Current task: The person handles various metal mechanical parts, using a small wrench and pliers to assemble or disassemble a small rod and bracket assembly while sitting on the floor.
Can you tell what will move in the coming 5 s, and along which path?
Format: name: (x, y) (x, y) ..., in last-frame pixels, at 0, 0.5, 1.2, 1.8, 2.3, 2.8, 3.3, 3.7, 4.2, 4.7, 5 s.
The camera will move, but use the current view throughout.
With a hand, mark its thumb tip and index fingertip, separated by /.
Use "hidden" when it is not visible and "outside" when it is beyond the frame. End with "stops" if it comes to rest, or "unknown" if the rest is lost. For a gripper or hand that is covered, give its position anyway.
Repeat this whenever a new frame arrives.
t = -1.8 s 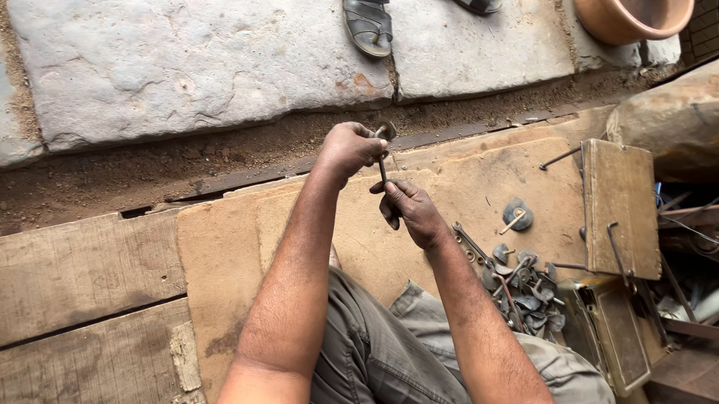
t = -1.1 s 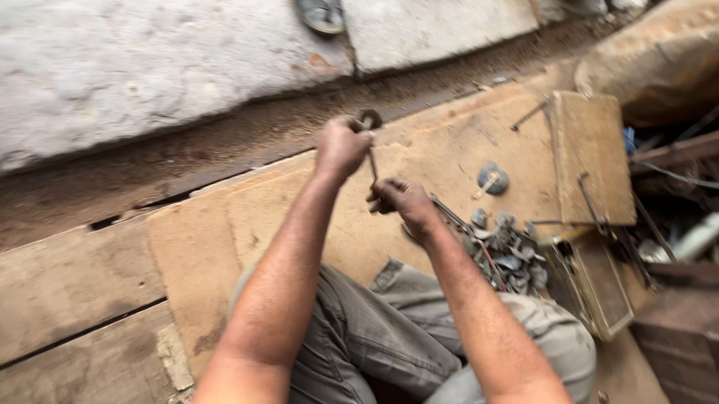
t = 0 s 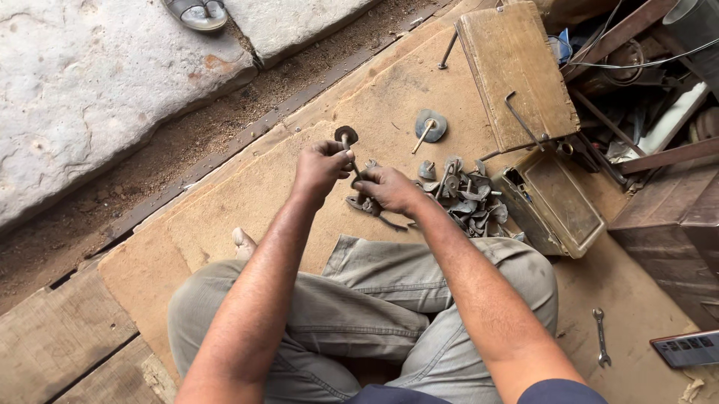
metal bolt with dark round washer: (349, 153) (444, 127) (442, 135) stops
reddish rod with grey washer: (439, 202) (439, 202) (439, 202) (436, 199) (434, 197) (430, 148) (389, 130) stops
dark rod with grey washer: hidden hidden hidden (445, 180) (432, 174) (417, 163) (417, 163) (417, 163) (417, 162) (409, 127) (409, 127)
left hand: (352, 151)/(350, 151) (344, 167)/(329, 154) (348, 173)/(334, 159) (349, 175)/(337, 160) (350, 174)/(335, 161) (350, 178)/(335, 164) (349, 176)/(335, 164) (351, 175)/(337, 163) (350, 175)/(337, 162) (351, 180)/(339, 165) (353, 182)/(342, 166)
right hand: (356, 182)/(355, 186) (434, 144)/(427, 142) (461, 181)/(463, 180) (436, 213)/(447, 204) (435, 204)/(445, 202) (429, 139)/(428, 139) (458, 162)/(454, 155) (450, 175)/(450, 162) (437, 161)/(437, 155) (490, 175)/(487, 171) (480, 194)/(486, 197)

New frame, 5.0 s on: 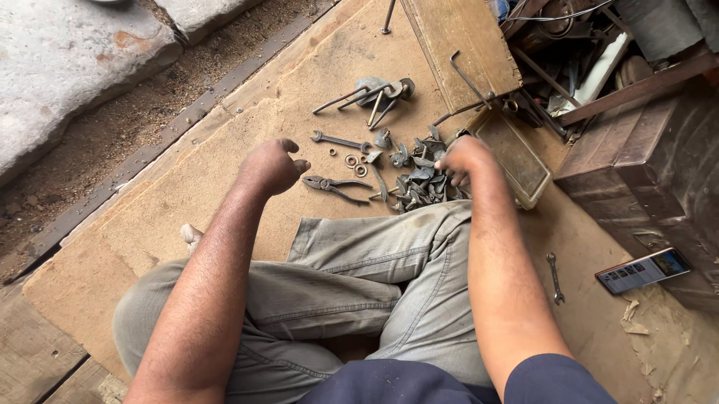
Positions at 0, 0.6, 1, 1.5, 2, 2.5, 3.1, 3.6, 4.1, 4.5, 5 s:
hooked rod with nuts and washers: (380, 182) (380, 182) (380, 182) (380, 182) (380, 182) (380, 182) (372, 178) (395, 200) (370, 202) (342, 204) (311, 185)
left hand: (307, 166)/(293, 151) (307, 170)/(294, 152) (328, 202)/(316, 191) (380, 200)/(371, 180) (376, 225)/(375, 214) (405, 263)/(394, 262) (382, 209)/(384, 198) (402, 203)/(394, 196) (348, 186)/(362, 189) (334, 200)/(343, 192) (322, 191)/(319, 197)
right hand: (438, 165)/(444, 167) (422, 146)/(420, 133) (396, 161)/(395, 158) (378, 245)/(384, 243) (450, 247)/(451, 243) (434, 206)/(445, 212) (417, 179)/(432, 177) (438, 153)/(436, 158) (398, 219)/(392, 221) (371, 220)/(363, 230) (341, 215)/(332, 216)

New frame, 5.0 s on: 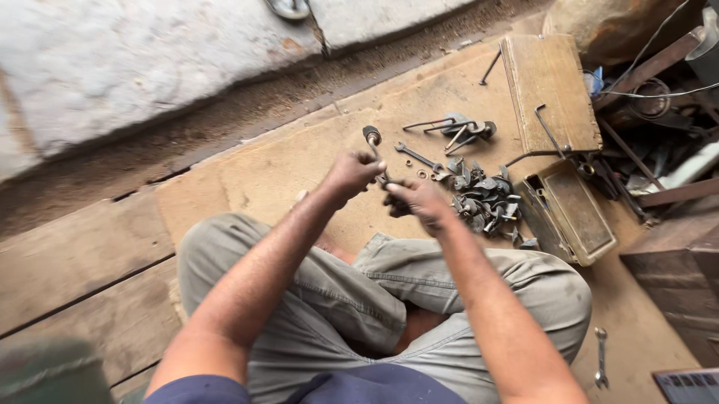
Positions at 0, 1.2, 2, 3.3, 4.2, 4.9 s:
hooked rod with nuts and washers: (377, 157) (363, 180) (370, 175) (372, 178) (374, 182) (375, 184)
small open-ended wrench: (418, 157) (398, 147) (365, 161) (370, 160) (369, 161) (387, 144)
left hand: (385, 165)/(381, 172) (352, 166)/(348, 176) (357, 167)/(354, 174) (356, 166)/(356, 168) (358, 176)/(360, 176) (365, 171)/(361, 177)
right hand: (392, 187)/(385, 189) (405, 152)/(408, 157) (370, 159)/(378, 165) (368, 167)/(375, 173) (367, 161)/(374, 171) (379, 161)/(380, 174)

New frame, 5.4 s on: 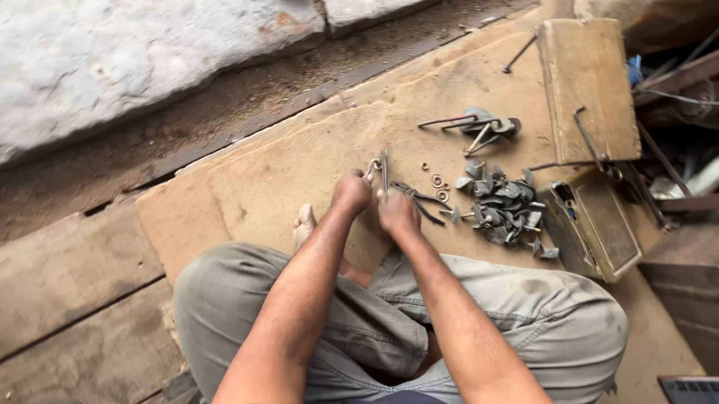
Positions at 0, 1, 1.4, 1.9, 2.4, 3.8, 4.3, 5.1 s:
hooked rod with nuts and washers: (370, 171) (365, 163) (372, 169) (367, 170) (365, 171) (358, 167) (364, 152) (346, 157)
small open-ended wrench: (384, 177) (379, 180) (432, 127) (422, 137) (412, 147) (399, 164) (395, 163) (387, 173)
left hand: (371, 174)/(366, 179) (364, 167)/(359, 172) (366, 172)/(363, 172) (359, 173)/(361, 172) (356, 173)/(356, 175) (350, 172)/(352, 172) (353, 157)/(358, 155) (333, 145)/(324, 144)
right hand: (382, 181)/(387, 191) (379, 195)/(383, 202) (433, 153)/(435, 154) (415, 177)/(415, 175) (418, 173)/(417, 172) (414, 173)/(413, 173) (407, 175)/(410, 174) (395, 181)/(396, 188)

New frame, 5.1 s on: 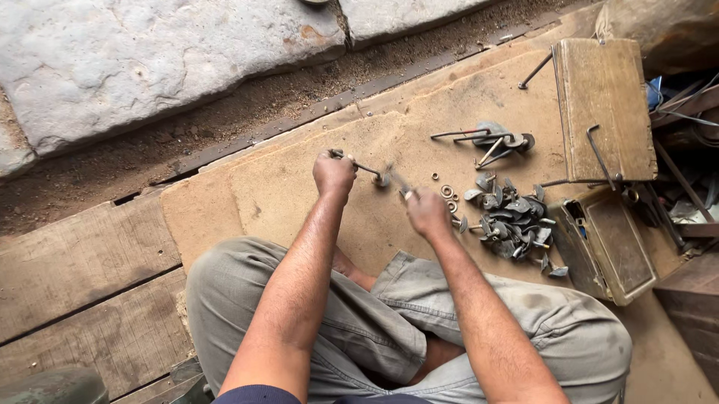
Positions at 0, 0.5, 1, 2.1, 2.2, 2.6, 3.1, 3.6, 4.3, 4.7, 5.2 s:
hooked rod with nuts and washers: (363, 167) (363, 172) (365, 176) (369, 175) (368, 176) (370, 178) (365, 172) (364, 174) (365, 169) (371, 176) (375, 181)
small open-ended wrench: (402, 185) (394, 189) (397, 160) (396, 194) (400, 174) (409, 180) (398, 181) (399, 186) (399, 193) (410, 179) (419, 179)
left hand: (351, 156)/(343, 155) (353, 165)/(343, 157) (347, 164)/(342, 158) (355, 165)/(346, 156) (356, 166)/(345, 156) (352, 163)/(345, 155) (346, 158)/(338, 150) (349, 159)/(338, 151) (346, 160)/(339, 150) (368, 174)/(348, 168) (360, 182)/(367, 178)
right hand: (410, 194)/(410, 200) (401, 198)/(405, 196) (398, 193)/(403, 191) (402, 204)/(409, 199) (405, 195)/(411, 187) (407, 209)/(407, 196) (405, 202)/(411, 205) (406, 201)/(407, 193) (408, 202)/(413, 202) (414, 197)/(409, 189) (426, 190)/(423, 186)

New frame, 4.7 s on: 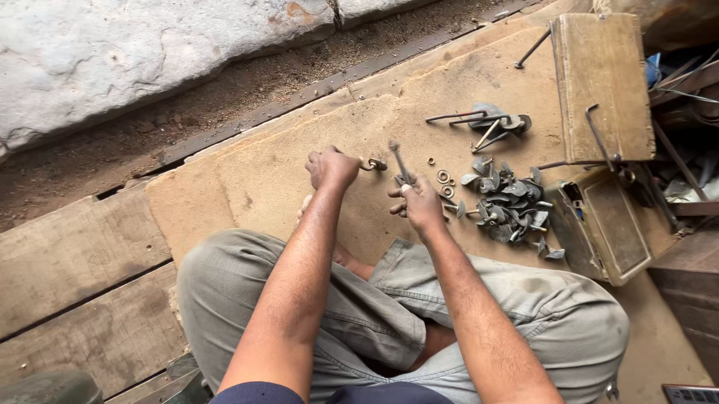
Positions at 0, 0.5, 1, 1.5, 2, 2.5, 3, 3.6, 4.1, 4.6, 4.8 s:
hooked rod with nuts and washers: (363, 166) (366, 171) (375, 120) (380, 128) (381, 131) (387, 135) (397, 142) (406, 141) (415, 136) stops
small open-ended wrench: (402, 168) (412, 169) (409, 152) (400, 155) (407, 161) (407, 158) (402, 162) (410, 159) (420, 159) (414, 154) (413, 153)
left hand: (360, 165)/(339, 160) (352, 173)/(359, 168) (364, 123)/(364, 123) (376, 129)/(382, 117) (376, 133)/(381, 120) (381, 138)/(390, 129) (395, 147)/(394, 136) (405, 146)/(408, 132) (416, 138)/(421, 140) (409, 136)/(413, 140) (411, 139)/(415, 141)
right hand: (407, 187)/(401, 178) (419, 179)/(416, 175) (413, 169)/(406, 162) (405, 169)/(397, 164) (410, 172)/(408, 170) (409, 168)/(412, 157) (404, 166)/(396, 170) (414, 160)/(405, 175) (425, 149)/(414, 174) (418, 150)/(411, 174) (417, 152)/(414, 175)

